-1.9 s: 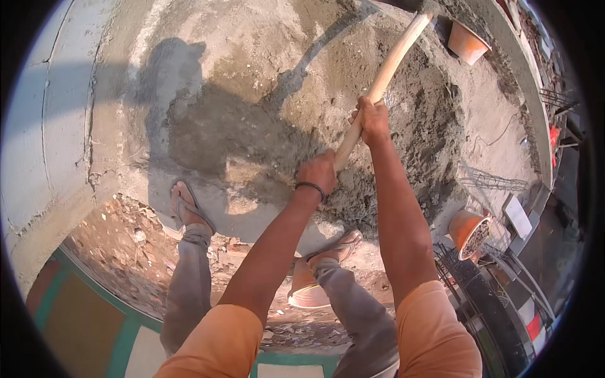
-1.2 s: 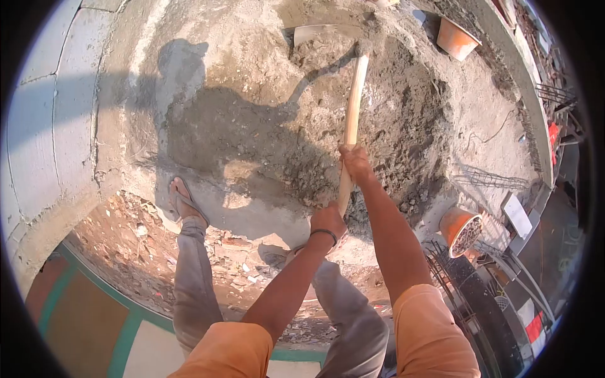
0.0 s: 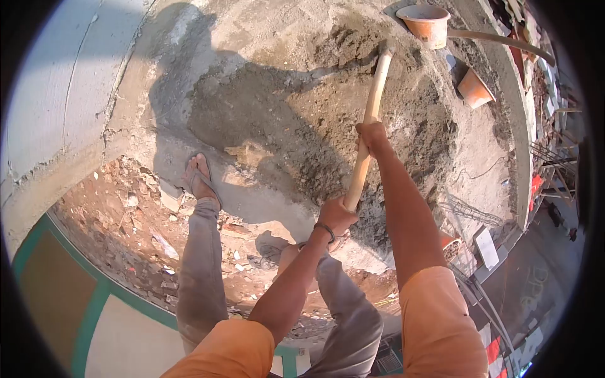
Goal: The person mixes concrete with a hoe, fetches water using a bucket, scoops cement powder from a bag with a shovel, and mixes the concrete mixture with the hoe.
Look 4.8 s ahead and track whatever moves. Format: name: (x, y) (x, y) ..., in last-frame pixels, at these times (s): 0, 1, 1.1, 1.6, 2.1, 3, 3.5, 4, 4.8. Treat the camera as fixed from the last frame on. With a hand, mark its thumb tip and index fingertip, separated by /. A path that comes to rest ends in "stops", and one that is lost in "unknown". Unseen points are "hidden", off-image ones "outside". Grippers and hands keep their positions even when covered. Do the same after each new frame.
hoe with light wooden handle: (372, 113) (347, 55) (332, 66) (297, 145) (331, 123) (265, 104) (368, 114) (348, 209) (293, 179)
left hand: (355, 219)/(350, 208) (331, 123)/(325, 115) (321, 146)/(319, 136) (272, 275)/(267, 262) (284, 214)/(281, 205) (216, 214)/(213, 203) (324, 231)/(321, 216) (346, 322)/(338, 310) (252, 284)/(251, 273)
right hand: (357, 127)/(360, 130) (339, 39)/(345, 45) (324, 56)/(337, 58) (271, 193)/(283, 192) (317, 133)/(322, 138) (248, 126)/(261, 129) (347, 130)/(357, 131) (333, 240)/(338, 238) (280, 199)/(282, 202)

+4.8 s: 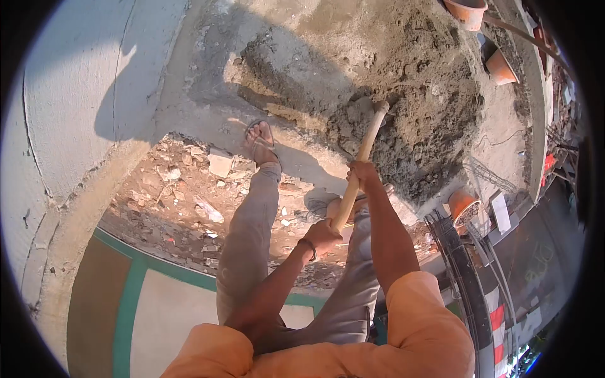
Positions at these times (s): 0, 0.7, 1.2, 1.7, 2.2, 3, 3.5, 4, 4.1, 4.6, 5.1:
hoe with light wooden handle: (366, 146) (323, 180) (396, 134) (307, 167) (356, 128) (351, 91) (347, 138) (387, 101) (383, 71) (419, 49) (447, 56)
left hand: (339, 240)/(334, 231) (202, 255)/(203, 251) (351, 222)/(349, 210) (189, 188)/(191, 184) (284, 204)/(281, 194) (308, 223)/(300, 215) (346, 255)/(339, 243) (351, 191)/(348, 175) (387, 163)/(383, 133) (486, 78)/(499, 57) (488, 189)/(493, 168)
right hand: (349, 163)/(351, 165) (287, 184)/(287, 185) (391, 130)/(390, 132) (297, 155)/(299, 157) (344, 111)/(343, 110) (331, 95)/(333, 96) (342, 153)/(345, 154) (408, 144)/(402, 143) (402, 185)/(396, 183) (365, 288)/(361, 288) (390, 292)/(388, 290)

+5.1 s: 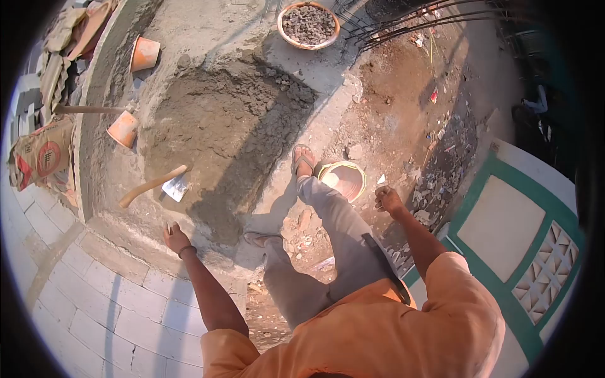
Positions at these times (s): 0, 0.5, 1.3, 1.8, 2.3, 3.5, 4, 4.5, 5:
pale cement-coated bucket: (342, 181) (342, 181) (342, 181) (345, 183) (345, 188) (301, 189) (281, 215) (323, 238) (392, 233)
orange bucket with green handle grip: (342, 181) (342, 181) (342, 181) (338, 181) (345, 187) (303, 181) (279, 197) (315, 215) (348, 175)
left hand: (174, 223)/(165, 222) (256, 261)/(253, 251) (243, 309)/(248, 314) (252, 301)/(256, 305) (238, 282)/(236, 282) (264, 174)/(263, 181) (245, 223)/(250, 224) (288, 243)/(289, 249) (340, 201)/(338, 205)
right hand: (379, 193)/(375, 194) (378, 243)/(376, 241) (323, 209)/(323, 210) (323, 170)/(330, 173) (360, 196)/(354, 198) (327, 209)/(336, 215) (296, 260)/(300, 256) (342, 282)/(344, 277) (430, 231)/(428, 231)

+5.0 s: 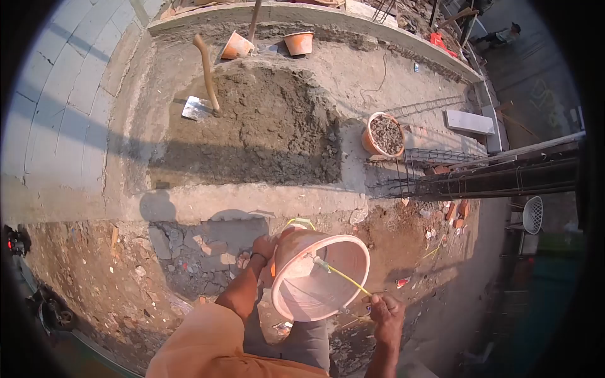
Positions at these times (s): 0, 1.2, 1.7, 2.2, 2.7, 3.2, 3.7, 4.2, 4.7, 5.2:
pale cement-coated bucket: (320, 277) (399, 273) (386, 228) (357, 233) stops
orange bucket with green handle grip: (295, 249) (348, 238) (284, 265) (225, 337) (187, 376) outside (115, 353) (41, 295) hidden hidden
left hand: (280, 239)/(272, 244) (335, 249)/(314, 245) (265, 287)/(255, 284) (232, 317)/(228, 313) outside outside (106, 352)/(111, 352) (45, 311)/(45, 310) unknown
right hand: (374, 292)/(367, 298) (431, 278)/(429, 276) (414, 239)/(412, 238) (363, 305)/(360, 307) (183, 317)/(185, 306) (125, 267)/(127, 269) (48, 267)/(50, 266) (33, 256)/(34, 256) unknown

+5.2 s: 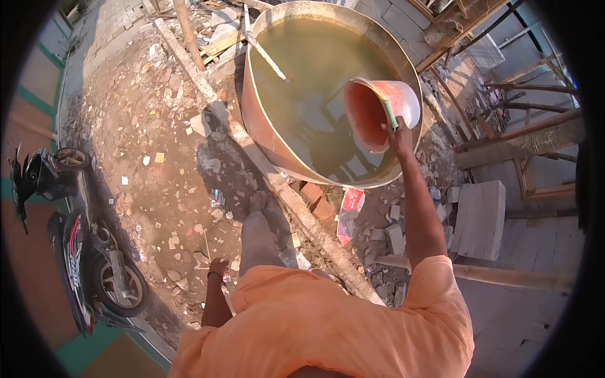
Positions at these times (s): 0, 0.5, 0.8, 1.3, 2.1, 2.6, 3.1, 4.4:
orange bucket with green handle grip: (380, 113) (317, 123) (320, 106) (417, 118) outside outside outside (434, 374)
left hand: (234, 266)/(229, 261) (188, 224)/(188, 227) (193, 204)/(195, 205) (187, 186)/(186, 190) (267, 253)/(264, 253) (377, 312)/(376, 313) (408, 366)/(407, 364) (424, 370)/(420, 368)
right hand: (385, 127)/(393, 124) (327, 124)/(334, 123) (331, 101)/(335, 108) (482, 142)/(471, 146) outside outside outside outside

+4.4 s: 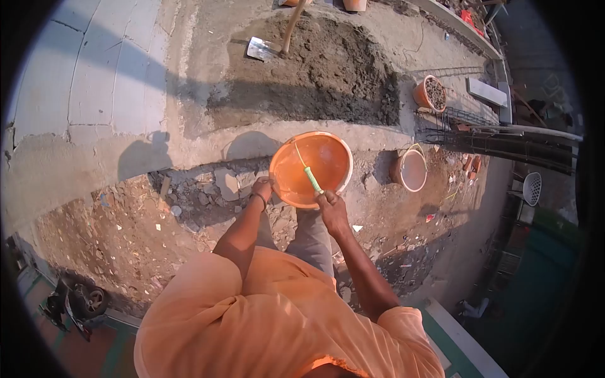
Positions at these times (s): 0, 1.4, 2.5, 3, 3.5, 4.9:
orange bucket with green handle grip: (310, 170) (310, 123) (340, 139) (340, 138) hidden outside
left hand: (275, 178)/(272, 179) (256, 179)/(248, 178) (169, 156)/(169, 160) (146, 103)/(146, 108) outside outside
right hand: (317, 193)/(317, 199) (312, 127)/(312, 134) (348, 139)/(343, 144) (331, 144)/(334, 147) outside outside

